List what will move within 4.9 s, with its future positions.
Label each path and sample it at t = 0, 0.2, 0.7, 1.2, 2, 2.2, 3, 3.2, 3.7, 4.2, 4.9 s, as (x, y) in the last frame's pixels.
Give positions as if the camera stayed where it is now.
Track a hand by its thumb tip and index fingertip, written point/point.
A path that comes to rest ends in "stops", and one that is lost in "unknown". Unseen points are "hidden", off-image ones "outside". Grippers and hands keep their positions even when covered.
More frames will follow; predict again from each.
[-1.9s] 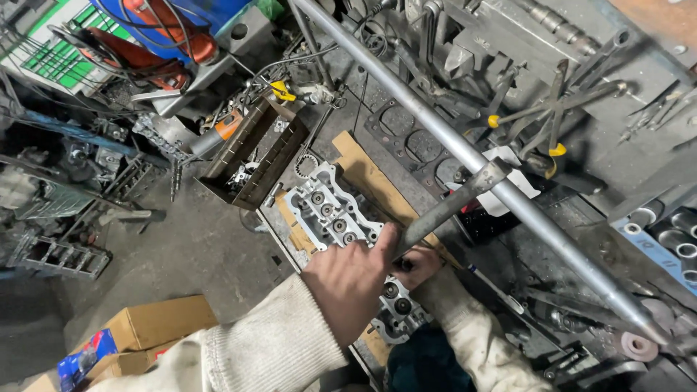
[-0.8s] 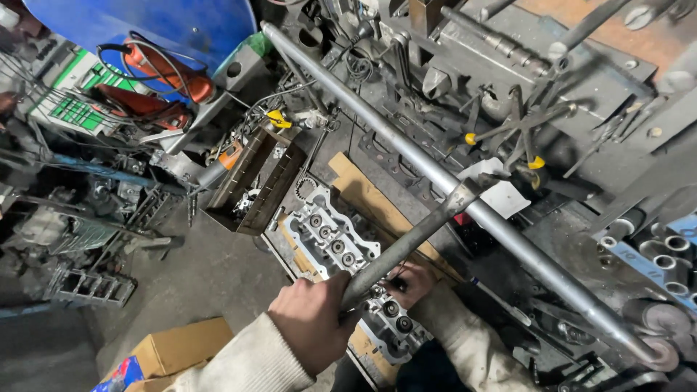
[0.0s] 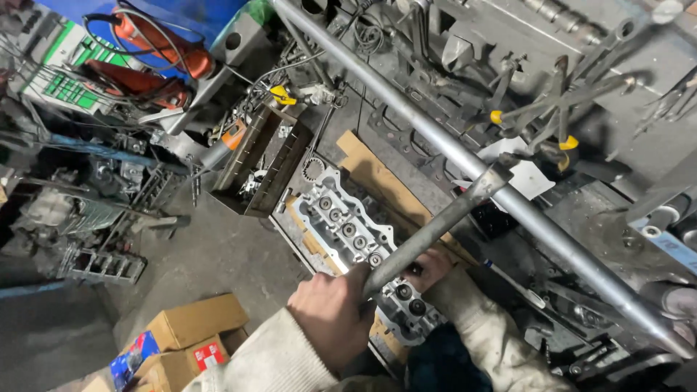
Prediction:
steel valve spring compressor lever: (431, 231) (429, 240) (430, 244) (433, 241) (425, 239) (430, 246) (431, 240) (426, 243) (422, 241) (426, 244) (434, 237)
right hand: (399, 274)/(406, 261) (399, 281)/(407, 267) (400, 283)/(404, 280) (398, 281)/(402, 270) (395, 279)/(400, 270) (398, 280)/(400, 271) (398, 281)/(402, 273) (396, 280)/(404, 275) (393, 284)/(401, 274) (396, 287)/(394, 278) (396, 284)/(402, 276)

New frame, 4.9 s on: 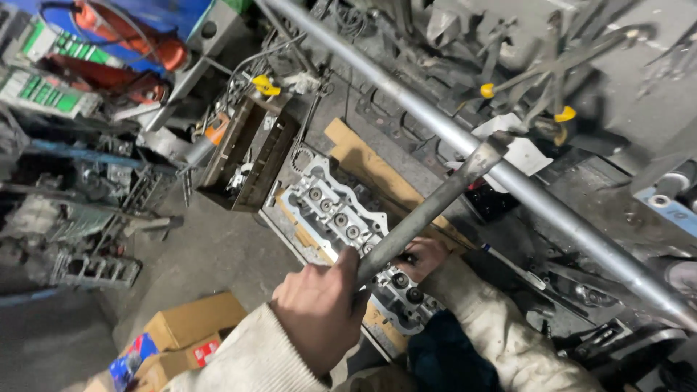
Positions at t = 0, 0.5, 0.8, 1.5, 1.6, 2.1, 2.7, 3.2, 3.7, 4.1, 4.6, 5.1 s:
left hand: (363, 288)/(351, 253) (356, 282)/(348, 256) (358, 283)/(348, 251) (356, 276)/(349, 252) (358, 277)/(351, 254) (349, 277)/(350, 254) (357, 282)/(350, 246) (358, 275)/(350, 249) (360, 273)/(348, 248) (364, 278)/(347, 247) (353, 283)/(344, 253) (347, 257)/(346, 238)

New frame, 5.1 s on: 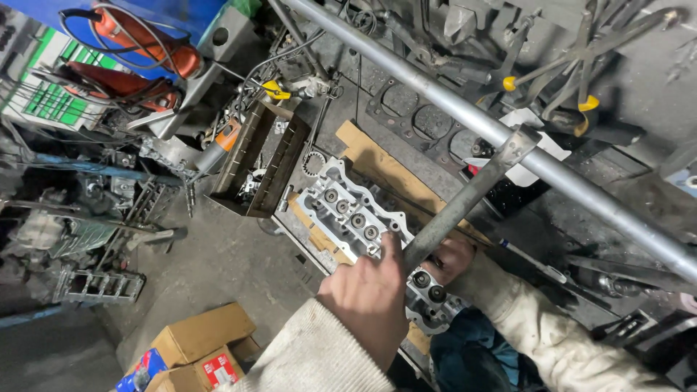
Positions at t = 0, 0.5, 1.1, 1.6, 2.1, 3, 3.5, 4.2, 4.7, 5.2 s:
steel valve spring compressor lever: (461, 205) (471, 190) (466, 199) (469, 203) (470, 209) (469, 201) (474, 208) (467, 203) (475, 204) (449, 219)
left hand: (389, 251)/(387, 232) (392, 258)/(395, 236) (384, 252)/(393, 245) (384, 262)/(393, 240) (392, 258)/(398, 239) (393, 254)/(392, 238) (410, 278)/(403, 243) (381, 257)/(385, 245) (405, 273)/(394, 237) (389, 331)/(362, 252)

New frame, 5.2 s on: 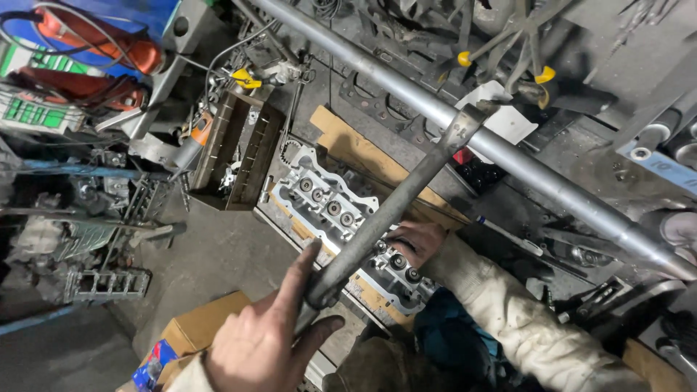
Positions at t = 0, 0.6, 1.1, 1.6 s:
steel valve spring compressor lever: (394, 207) (407, 193) (398, 199) (397, 206)
left hand: (333, 322)/(307, 244) (312, 310)/(331, 245) (329, 316)/(335, 247) (331, 303)/(332, 242)

